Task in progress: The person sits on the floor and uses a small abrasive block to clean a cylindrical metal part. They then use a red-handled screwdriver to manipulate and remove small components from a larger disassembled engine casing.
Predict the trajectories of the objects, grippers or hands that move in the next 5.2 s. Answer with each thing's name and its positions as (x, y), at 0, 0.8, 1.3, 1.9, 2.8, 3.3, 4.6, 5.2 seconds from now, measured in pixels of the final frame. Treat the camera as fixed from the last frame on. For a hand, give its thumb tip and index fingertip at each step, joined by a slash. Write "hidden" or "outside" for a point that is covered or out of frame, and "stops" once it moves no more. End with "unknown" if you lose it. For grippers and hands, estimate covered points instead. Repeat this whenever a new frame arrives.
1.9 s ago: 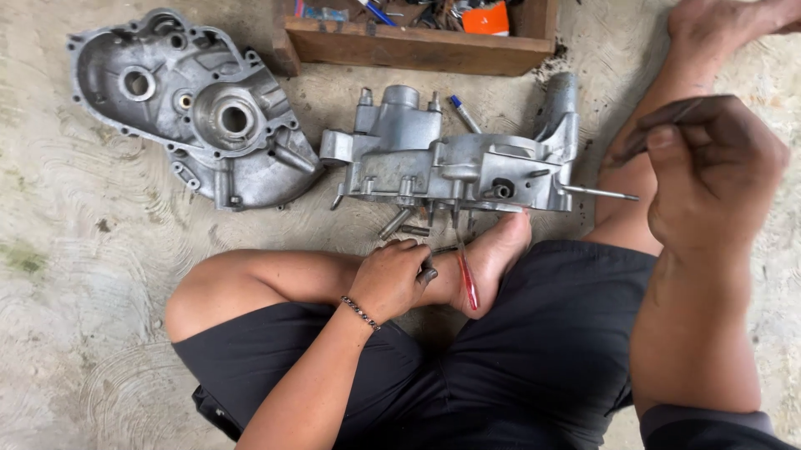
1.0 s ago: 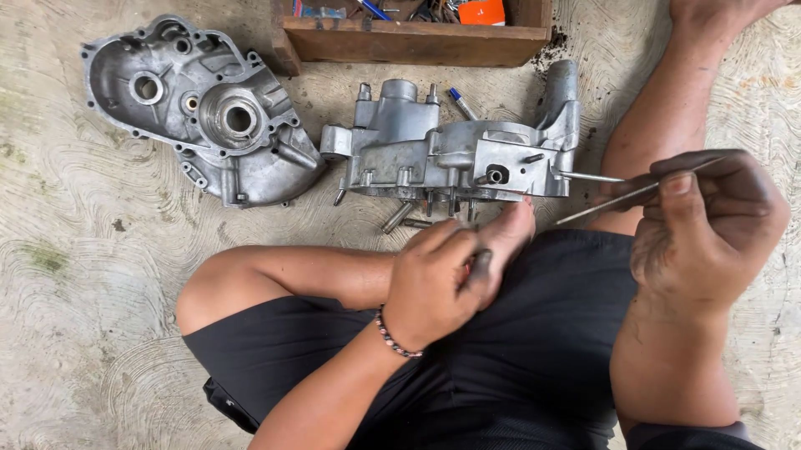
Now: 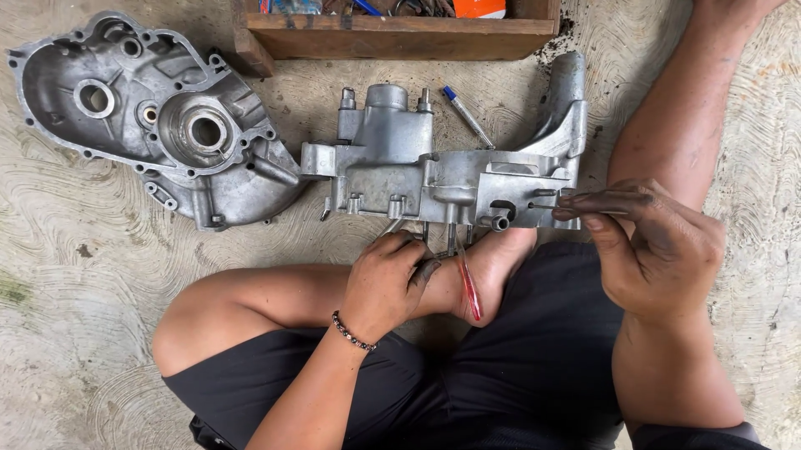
thin metal rod: (588, 209) (580, 207) (587, 208) (572, 203) (554, 199) (555, 194) hidden hidden
left hand: (435, 266)/(420, 265) (432, 267)/(419, 264) (404, 271)/(409, 257) (410, 271)/(407, 247) (422, 278)/(408, 255) (426, 280)/(407, 252) (425, 287)/(405, 264) (430, 283)/(410, 256)
right hand: (593, 200)/(577, 205) (579, 198)/(608, 209) (595, 199)/(624, 218) (588, 203)/(599, 200) (568, 198)/(602, 194) (565, 197)/(592, 189) (575, 184)/(573, 188) (574, 190)/(567, 189)

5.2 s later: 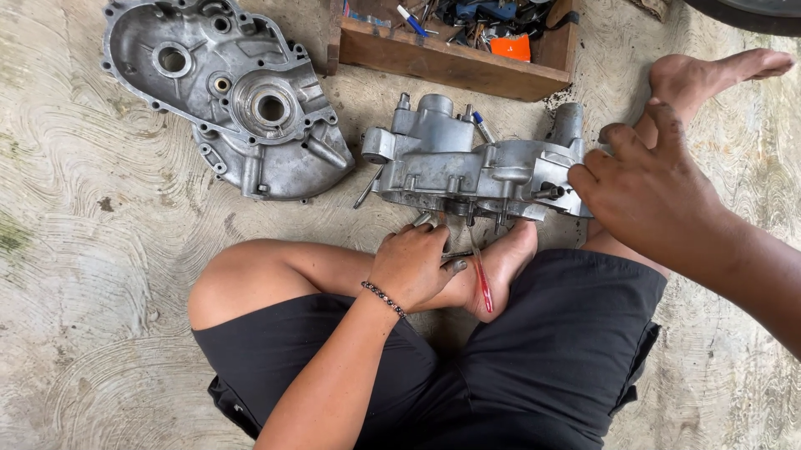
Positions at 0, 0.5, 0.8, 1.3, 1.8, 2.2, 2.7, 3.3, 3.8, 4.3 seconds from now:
thin metal rod: hidden hidden (579, 190) hidden hidden hidden (582, 270) (590, 280) (568, 289) (602, 193)
left hand: (463, 266)/(444, 242) (462, 263)/(442, 247) (457, 262)/(444, 246) (454, 258)/(447, 243) (454, 259)/(445, 248) (454, 260)/(445, 248) (538, 306)/(526, 260) (510, 282)/(500, 282) (534, 299)/(527, 296) (510, 279)/(489, 288)
right hand: (605, 180)/(600, 180) (608, 183)/(602, 186) (613, 189)/(614, 185) (605, 194)/(604, 195) (601, 183)/(601, 193) (641, 151)/(631, 170) (586, 270)/(592, 266) (598, 279)/(594, 275) (573, 284)/(575, 286) (613, 190)/(623, 196)

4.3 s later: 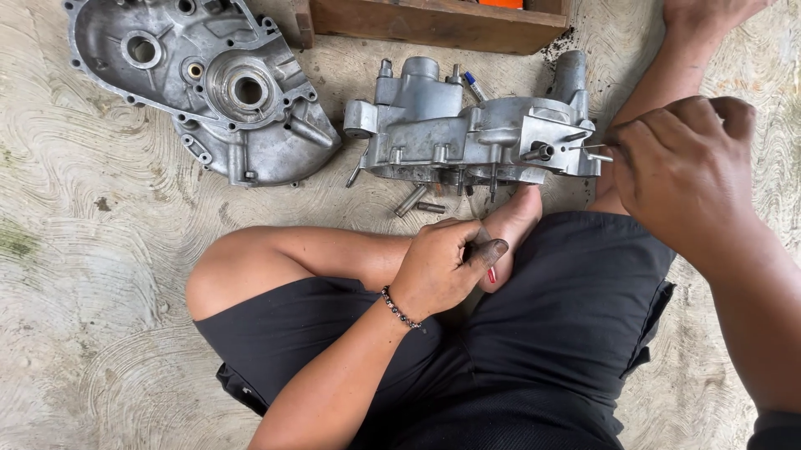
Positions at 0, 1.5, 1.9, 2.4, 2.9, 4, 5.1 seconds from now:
thin metal rod: (601, 146) (580, 144) (579, 143) (578, 143) hidden (611, 132) (642, 141)
left hand: (504, 246)/(483, 257) (503, 255)/(483, 256) (503, 254)/(484, 256) (501, 256)/(481, 256) (499, 256)/(483, 248) (590, 160)/(594, 137) (590, 144)/(590, 136)
right hand: (613, 142)/(624, 147) (615, 141)/(632, 151) (612, 129)/(601, 138) (607, 129)/(611, 138) (606, 122)/(608, 143) (618, 131)/(609, 122) (613, 130)/(609, 133)

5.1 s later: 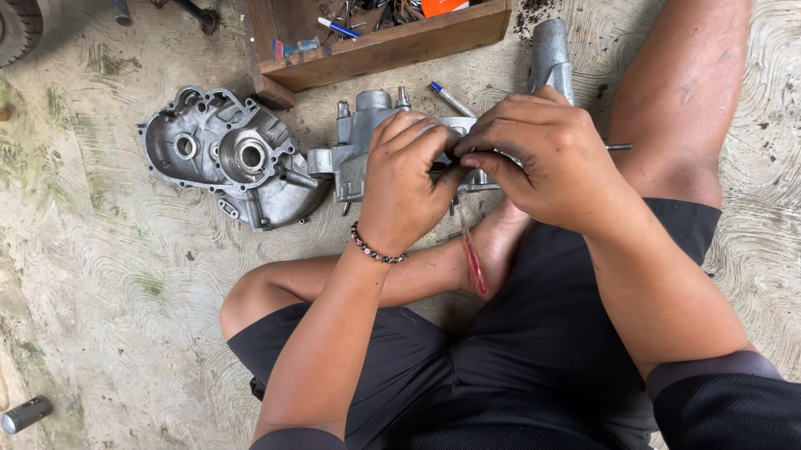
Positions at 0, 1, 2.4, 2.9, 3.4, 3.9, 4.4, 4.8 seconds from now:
thin metal rod: (501, 153) (495, 144) (590, 171) (589, 149) (514, 158) (567, 130) (514, 151) (536, 122)
left hand: (461, 163)/(451, 157) (470, 162)/(453, 157) (448, 249)/(444, 254) (445, 268)/(425, 278) (415, 252)/(414, 225) (422, 256)/(421, 232) (428, 268)/(422, 250) (432, 272)/(432, 248)
right hand: (461, 150)/(463, 153) (462, 145)/(485, 144) (610, 160)/(605, 157) (603, 136)/(605, 146) (502, 156)/(505, 152) (569, 125)/(584, 119) (505, 149)/(504, 145) (538, 119)/(554, 121)

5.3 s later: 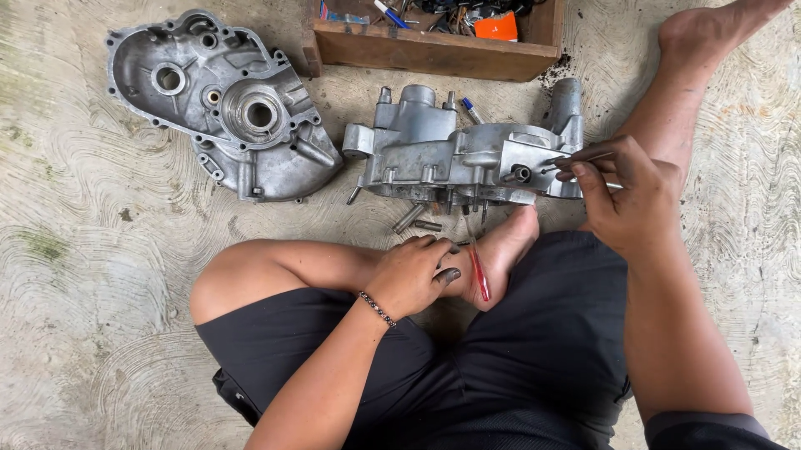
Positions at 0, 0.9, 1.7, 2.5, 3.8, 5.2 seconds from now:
thin metal rod: (586, 160) (543, 229) (587, 173) (563, 235) (583, 165) (587, 167)
left hand: (453, 275)/(453, 252) (498, 266)/(491, 250) (471, 265)/(457, 278) (498, 269)/(491, 248) (473, 267)/(459, 275) (475, 273)/(464, 278)
right hand: (580, 160)/(585, 157) (555, 223)/(560, 220) (595, 170)/(603, 167) (577, 232)/(582, 231) (586, 160)/(580, 159) (558, 161)/(578, 161)

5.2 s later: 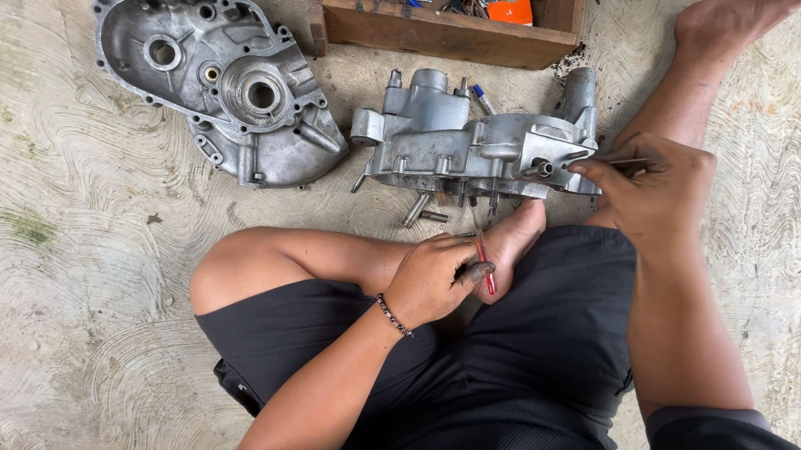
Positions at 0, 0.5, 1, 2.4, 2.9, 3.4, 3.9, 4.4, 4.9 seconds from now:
thin metal rod: (609, 162) (614, 163) (612, 158) (602, 159) (612, 158) (640, 219) (652, 161) (610, 168) (622, 153)
left hand: (489, 269)/(477, 274) (484, 265)/(473, 267) (481, 277)/(474, 255) (484, 285)/(472, 251) (478, 270)/(457, 252) (556, 264)/(551, 234) (484, 257)/(471, 278) (492, 273)/(464, 285) (497, 273)/(478, 280)
right hand: (579, 155)/(601, 156) (617, 172)/(638, 152) (617, 160)/(617, 162) (600, 160)/(620, 154) (641, 143)/(633, 165) (680, 195)/(653, 228) (681, 142)/(654, 160) (610, 160)/(594, 161) (642, 145)/(628, 151)

